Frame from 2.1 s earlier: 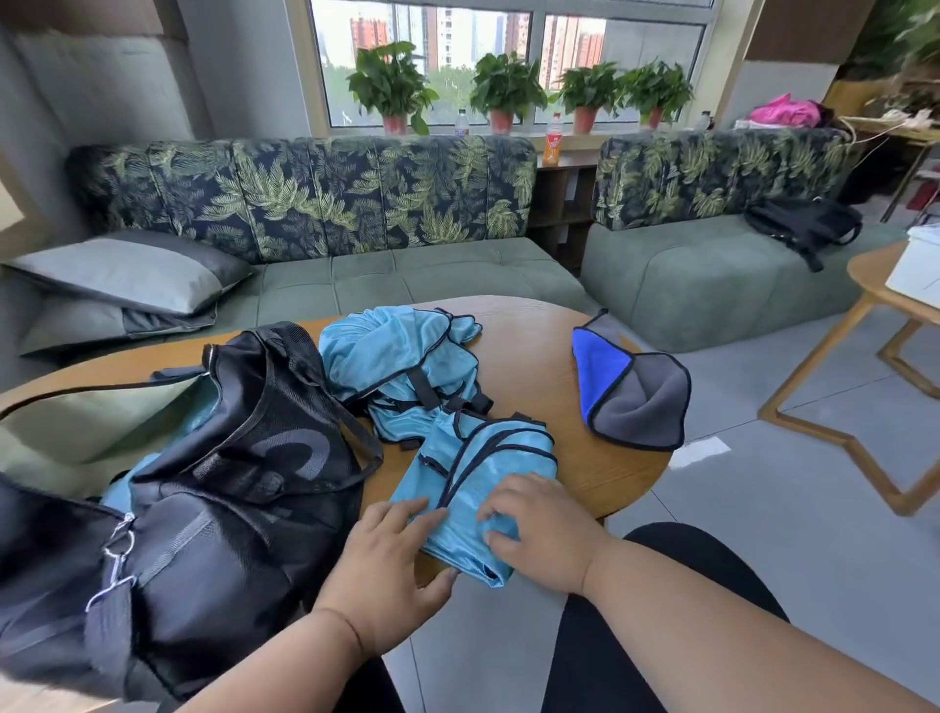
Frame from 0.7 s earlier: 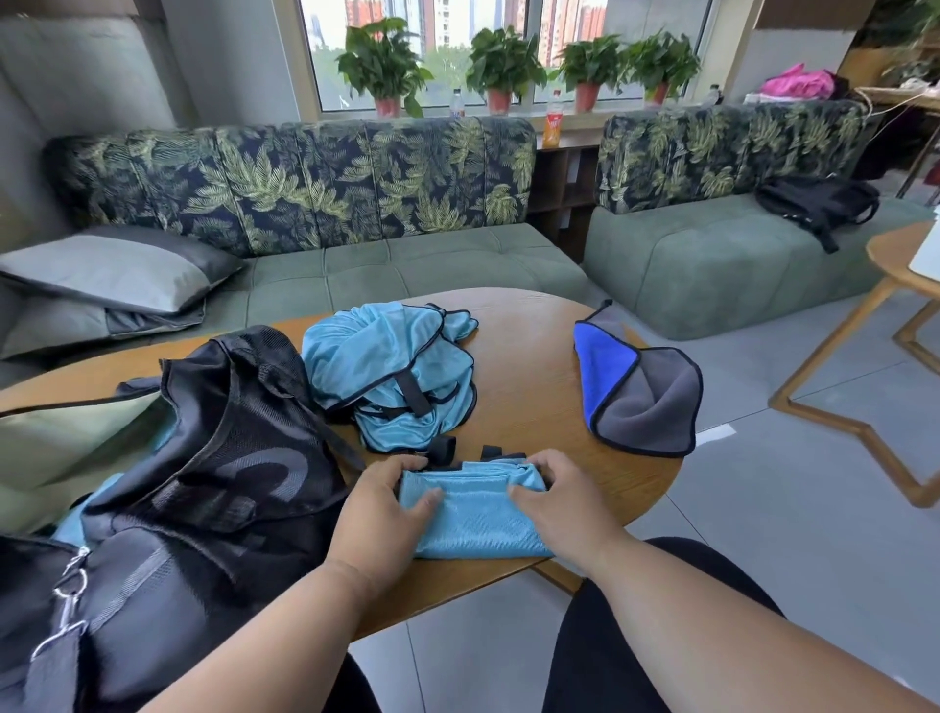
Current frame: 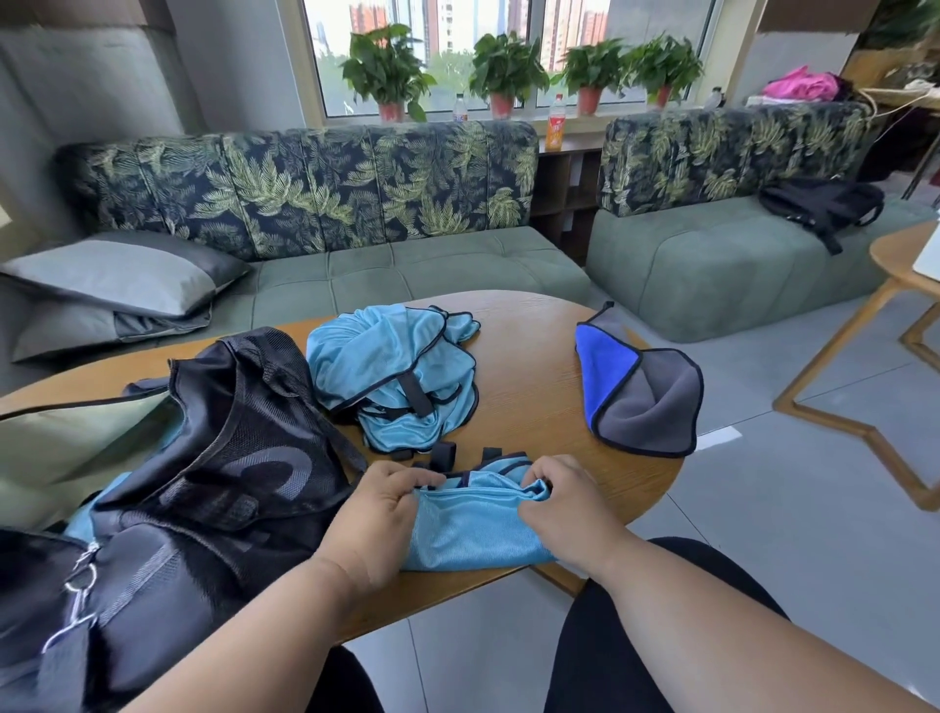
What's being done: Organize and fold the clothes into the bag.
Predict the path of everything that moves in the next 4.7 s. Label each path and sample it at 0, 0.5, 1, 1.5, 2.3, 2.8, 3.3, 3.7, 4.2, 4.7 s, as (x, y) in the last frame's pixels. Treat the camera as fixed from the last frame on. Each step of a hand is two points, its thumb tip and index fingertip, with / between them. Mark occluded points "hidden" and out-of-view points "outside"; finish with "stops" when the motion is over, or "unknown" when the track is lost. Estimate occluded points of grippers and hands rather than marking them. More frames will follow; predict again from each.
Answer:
left hand: (406, 488)/(444, 479) (413, 510)/(451, 491) (418, 493)/(436, 488) (434, 509)/(418, 492) (433, 510)/(422, 488) (439, 514)/(413, 487) (423, 482)/(409, 461) (438, 504)/(415, 486) (431, 506)/(421, 498) (427, 496)/(409, 467)
right hand: (527, 507)/(523, 492) (532, 497)/(526, 493) (529, 494)/(527, 492) (530, 495)/(527, 494) (518, 487)/(515, 483) (517, 486)/(515, 482) (508, 471)/(506, 466) (497, 466)/(494, 458) (503, 465)/(497, 457) (516, 456)/(508, 464)

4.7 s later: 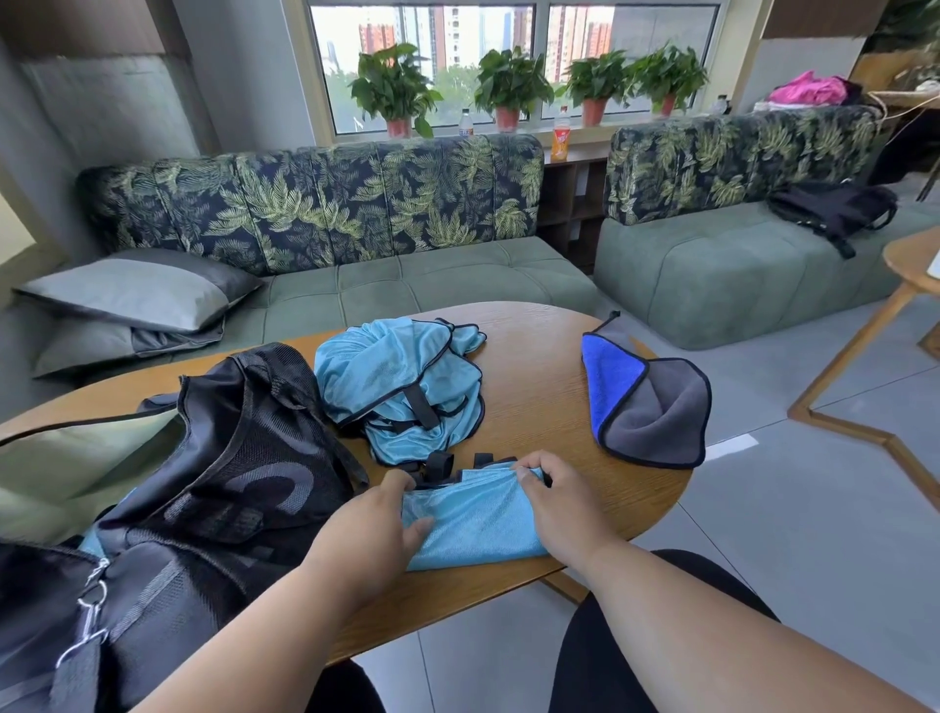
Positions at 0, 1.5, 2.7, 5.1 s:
light blue sports vest with black trim: (474, 516) (397, 553) (199, 420) (179, 493)
black duffel bag: (164, 523) (164, 523) (216, 575) (218, 554)
left hand: (432, 509)/(415, 479) (368, 535)/(332, 528) (212, 552)/(241, 538) (56, 468)/(71, 412)
right hand: (521, 468)/(513, 476) (379, 592)/(387, 488) (189, 387)/(170, 396) (159, 478)/(160, 451)

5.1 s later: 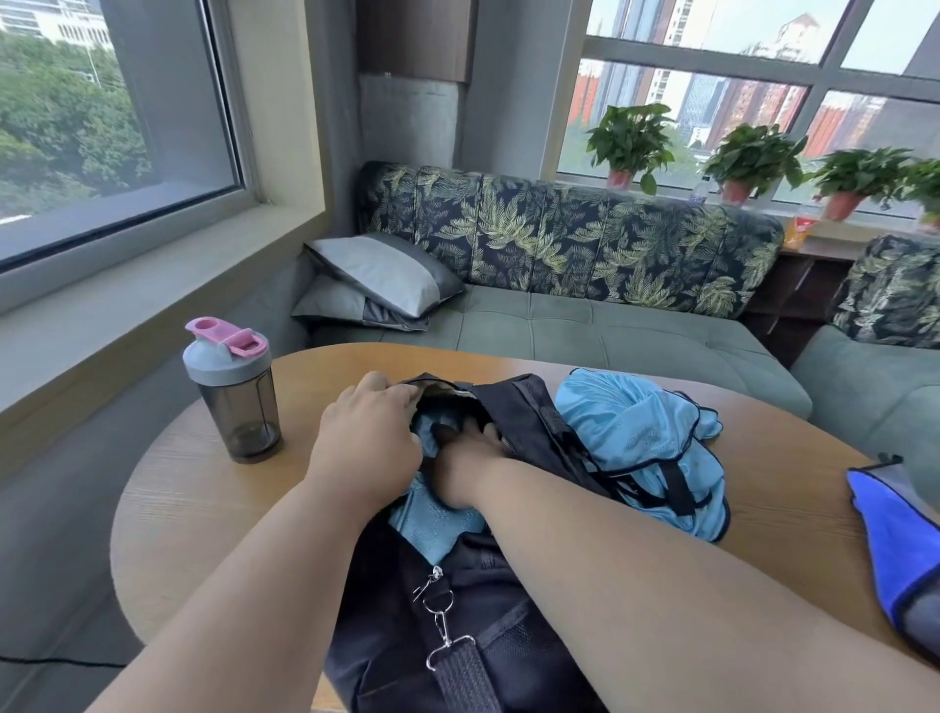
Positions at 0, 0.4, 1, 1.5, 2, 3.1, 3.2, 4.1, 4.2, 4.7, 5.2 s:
light blue sports vest with black trim: (433, 478) (452, 507) (470, 473) stops
light blue sports vest with black trim: (646, 448) (646, 448) (646, 448) (675, 463) (803, 493) (824, 579) (837, 578) (775, 582) (765, 579) (719, 562) (786, 638)
black duffel bag: (455, 551) (473, 561) (449, 529) stops
left hand: (400, 431)/(411, 383) (467, 408)/(468, 380) (695, 503)/(682, 472) (670, 472)/(681, 469) (893, 480)/(890, 406) (912, 678)/(865, 646) (916, 696)/(866, 712) (895, 575)/(861, 491) (906, 588)/(852, 489) (740, 506)/(768, 437) (845, 643)/(876, 530)
right hand: (441, 463)/(436, 435) (477, 449)/(453, 433) (820, 593)/(794, 574) (783, 533)/(763, 536) (745, 597)/(787, 512) outside/(929, 534) outside/(929, 523) outside/(831, 649) outside/(848, 657) outside/(837, 676) outside/(862, 677)

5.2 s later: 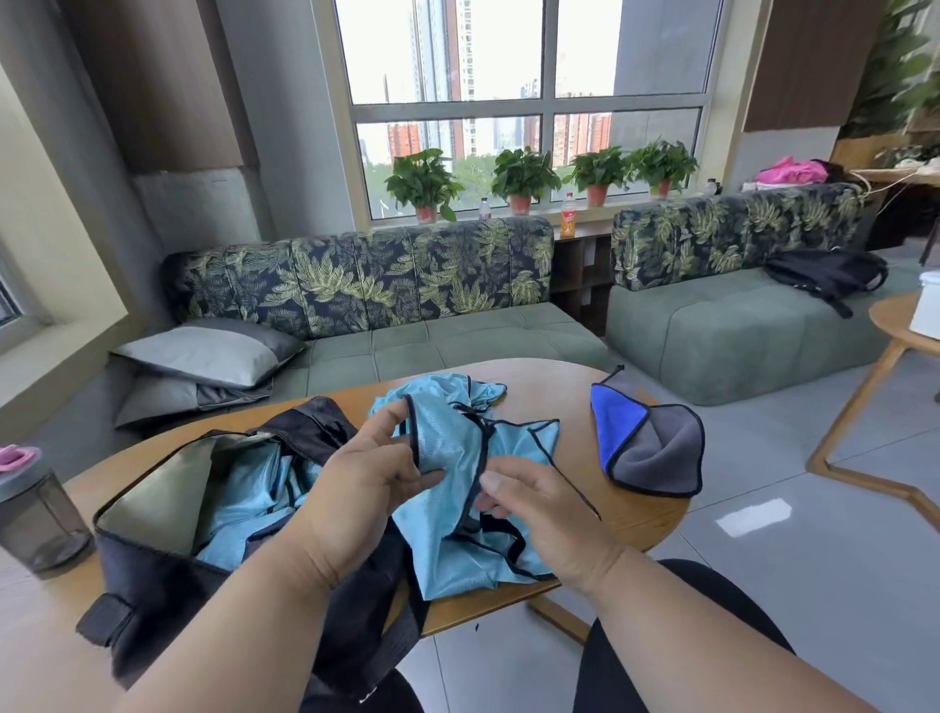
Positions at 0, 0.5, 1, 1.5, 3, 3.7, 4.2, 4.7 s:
light blue sports vest with black trim: (463, 503) (502, 460) (538, 377) (548, 403) (398, 410) (457, 453) (406, 509) (446, 523)
left hand: (416, 478)/(444, 411) (452, 528)/(451, 458) (482, 463)/(459, 431) (478, 501)/(459, 521) (145, 150)/(180, 150) (417, 159)/(412, 180) (421, 206)/(421, 241) (267, 203)/(277, 219)
right hand: (479, 475)/(472, 500) (514, 363)/(504, 373) (537, 182)/(528, 186) (534, 178)/(533, 179) (567, 102)/(586, 25) (492, 141)/(490, 52) (446, 252)/(435, 251) (508, 186)/(549, 221)

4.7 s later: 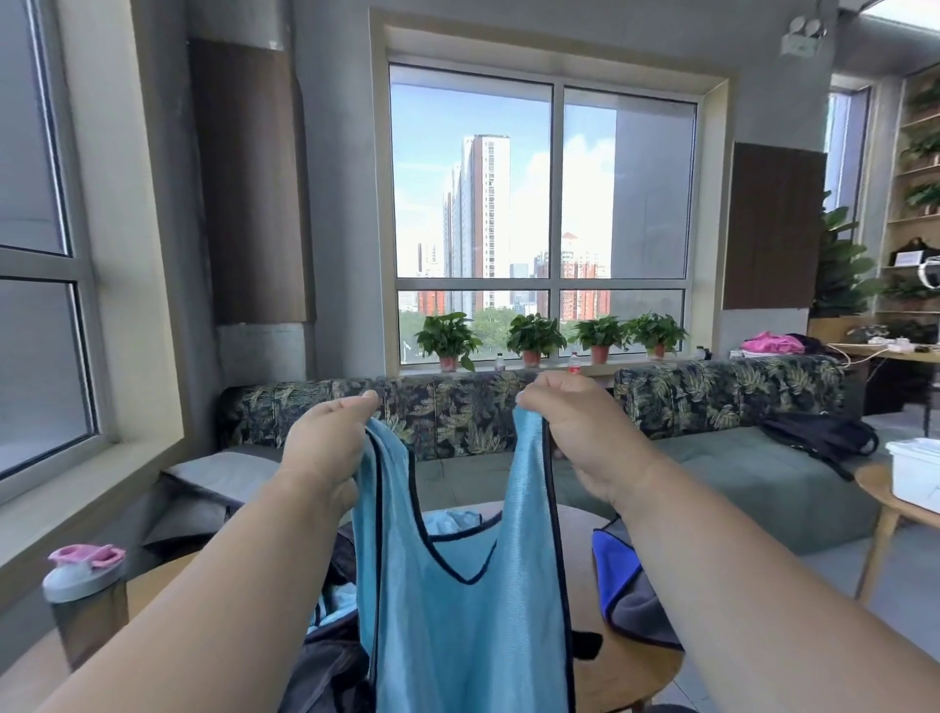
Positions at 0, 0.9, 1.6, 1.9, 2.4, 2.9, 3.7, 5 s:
light blue sports vest with black trim: (467, 603) (459, 612) (473, 629) (459, 623) (422, 597) (434, 615) (420, 627) (449, 609)
left hand: (377, 390)/(380, 398) (440, 460)/(450, 455) (476, 491)/(466, 490) (440, 486)/(442, 478) (389, 449)/(392, 429) (403, 476)/(406, 454) (391, 485)/(385, 479) (338, 467)/(333, 452)
right hand: (512, 395)/(534, 413) (476, 456)/(474, 462) (472, 473)/(465, 480) (485, 469)/(476, 485) (459, 600)/(461, 614) (483, 627)/(471, 632) (445, 643)/(453, 658) (494, 554)/(527, 560)

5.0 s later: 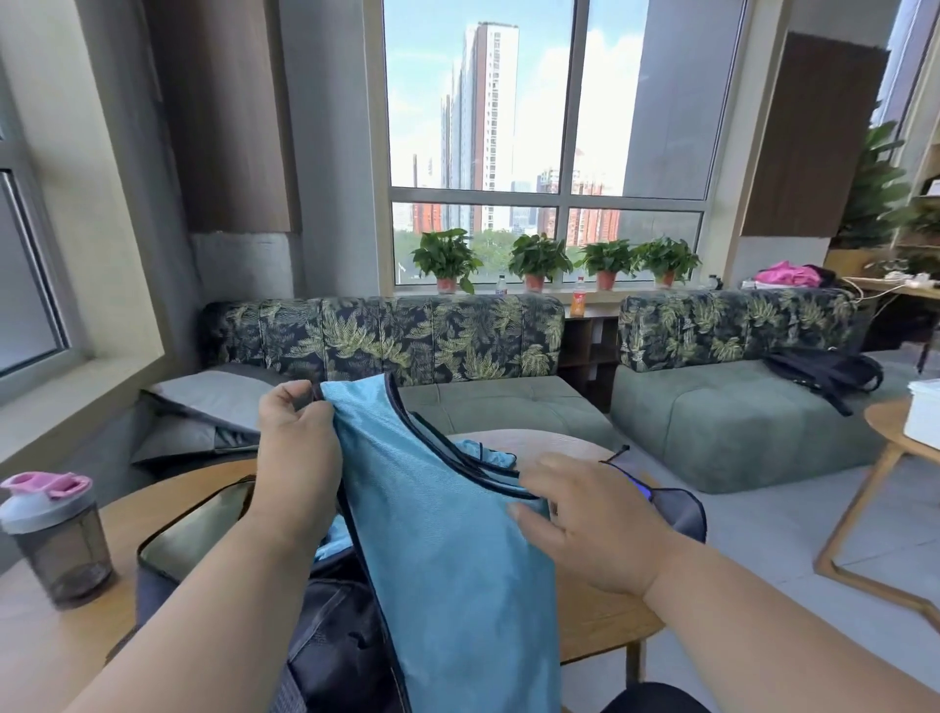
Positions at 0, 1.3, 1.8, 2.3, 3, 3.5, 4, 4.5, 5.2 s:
light blue sports vest with black trim: (458, 566) (468, 590) (461, 598) (464, 602) (441, 586) (438, 593) (431, 595) (444, 591) (465, 574)
left hand: (322, 400)/(316, 381) (404, 440)/(401, 416) (394, 455)/(398, 422) (436, 476)/(410, 426) (391, 432)/(416, 427) (409, 433)/(430, 439) (393, 437)/(411, 435) (354, 429)/(372, 430) (355, 399)/(369, 418)
right hand: (512, 505)/(550, 513) (443, 458)/(455, 452) (453, 455)/(456, 475) (457, 439)/(454, 470) (470, 526)/(470, 528) (461, 586)/(443, 576) (473, 604)/(475, 606) (503, 548)/(543, 569) (503, 523)/(511, 507)

